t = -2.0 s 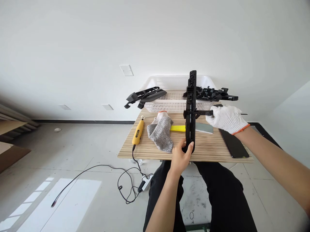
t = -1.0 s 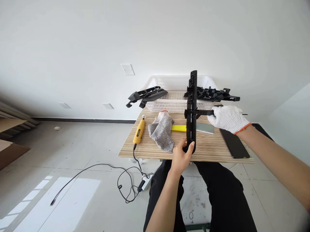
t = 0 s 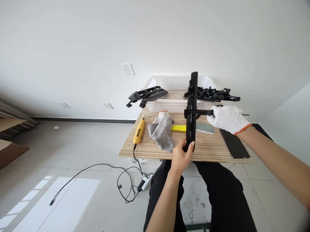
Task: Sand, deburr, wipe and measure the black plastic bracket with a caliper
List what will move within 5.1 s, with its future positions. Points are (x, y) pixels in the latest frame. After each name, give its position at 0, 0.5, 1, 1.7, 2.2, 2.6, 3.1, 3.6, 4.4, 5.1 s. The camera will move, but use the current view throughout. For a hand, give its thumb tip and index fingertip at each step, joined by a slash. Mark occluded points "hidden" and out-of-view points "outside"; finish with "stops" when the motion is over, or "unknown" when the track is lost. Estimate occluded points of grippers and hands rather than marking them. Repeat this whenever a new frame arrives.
long black plastic bracket: (192, 110) (192, 111) (192, 111) (191, 113) (188, 114) (184, 113) (185, 113) stops
black caliper: (209, 113) (209, 113) (209, 113) (208, 113) (207, 116) (210, 117) (205, 117) stops
left hand: (193, 142)/(193, 140) (193, 142)/(192, 140) (193, 142)/(192, 141) (192, 141)/(188, 137) (188, 145)/(182, 136) (187, 144)/(183, 136) stops
right hand: (210, 114)/(215, 111) (207, 115)/(214, 109) (210, 114)/(213, 108) (208, 116)/(213, 112) (207, 117)/(211, 112) (204, 120)/(209, 112) (203, 118)/(206, 110) (203, 119)/(206, 115) (203, 119)/(207, 116) (201, 120)/(204, 108)

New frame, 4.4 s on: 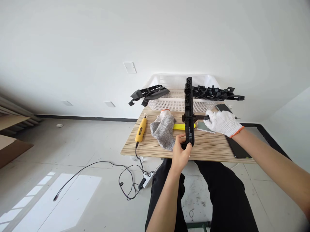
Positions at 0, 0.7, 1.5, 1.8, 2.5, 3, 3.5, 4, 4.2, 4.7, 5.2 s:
long black plastic bracket: (189, 113) (189, 113) (190, 112) (189, 112) (189, 112) (189, 111) (190, 110) (188, 109) (188, 110) (188, 109) (185, 108)
black caliper: (207, 117) (206, 118) (207, 124) (207, 124) (206, 124) (206, 124) (207, 129) (207, 129) (206, 128) (205, 129) (201, 133)
left hand: (189, 143)/(187, 136) (189, 143)/(187, 136) (189, 143)/(187, 136) (189, 143)/(187, 136) (188, 142)/(186, 136) (188, 140)/(186, 134) (188, 138)/(182, 136) (188, 137)/(181, 140) (189, 137)/(181, 140) (188, 137)/(181, 140) (186, 137)/(180, 139)
right hand: (206, 118)/(209, 115) (204, 119)/(206, 107) (207, 125)/(209, 121) (207, 124)/(210, 123) (203, 126)/(209, 121) (202, 127)/(208, 121) (206, 129)/(209, 126) (206, 129)/(210, 128) (206, 129)/(209, 128) (204, 131)/(209, 127) (195, 134)/(198, 135)

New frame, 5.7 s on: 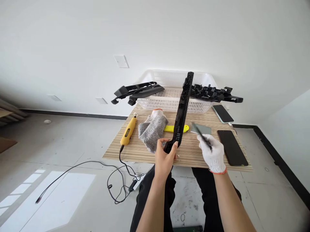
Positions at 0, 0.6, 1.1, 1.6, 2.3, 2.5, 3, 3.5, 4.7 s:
long black plastic bracket: (183, 111) (183, 110) (183, 110) (178, 109) (173, 108) stops
black caliper: (203, 138) (212, 126) (198, 126) (197, 129) (193, 151) (190, 152) (192, 150) (195, 148) (190, 126)
left hand: (177, 141)/(169, 142) (180, 142)/(173, 143) (180, 142)/(173, 143) (173, 141)/(174, 140) (176, 141)/(175, 140) (176, 141)/(175, 140) (176, 141)/(175, 140) (172, 139)/(172, 141) (167, 137)/(167, 141)
right hand: (200, 138)/(197, 138) (203, 134)/(195, 136) (196, 134)/(193, 136) (201, 136)/(197, 136) (190, 153)/(189, 148) (183, 153)/(184, 141) (189, 153)/(187, 143) (193, 151)/(194, 141) (192, 129)/(189, 118)

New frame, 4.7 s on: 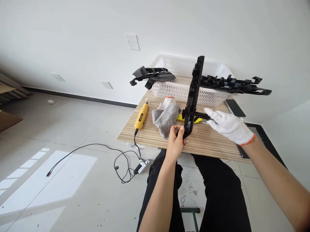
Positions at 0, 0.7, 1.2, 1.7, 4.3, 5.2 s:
long black plastic bracket: (193, 97) (195, 98) (197, 98) (198, 99) (201, 103) (198, 102)
black caliper: (205, 117) (209, 118) (212, 119) (218, 119) hidden (213, 113)
left hand: (183, 125)/(182, 130) (185, 125)/(183, 130) (188, 126)/(184, 129) (189, 127)/(183, 131) (194, 131)/(195, 131) (192, 130)/(195, 132)
right hand: (209, 120)/(204, 109) (211, 121)/(218, 121) (214, 121)/(222, 123) (213, 120)/(227, 121) unknown

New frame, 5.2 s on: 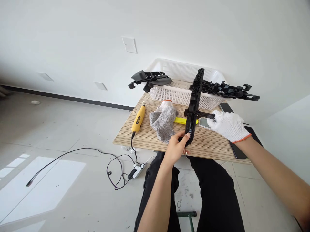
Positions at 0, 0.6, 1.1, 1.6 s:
long black plastic bracket: (195, 106) (194, 104) (187, 109) (191, 108)
right hand: (210, 117)/(217, 118) (210, 117)/(216, 119) (209, 118)/(209, 122) (208, 114)/(215, 115)

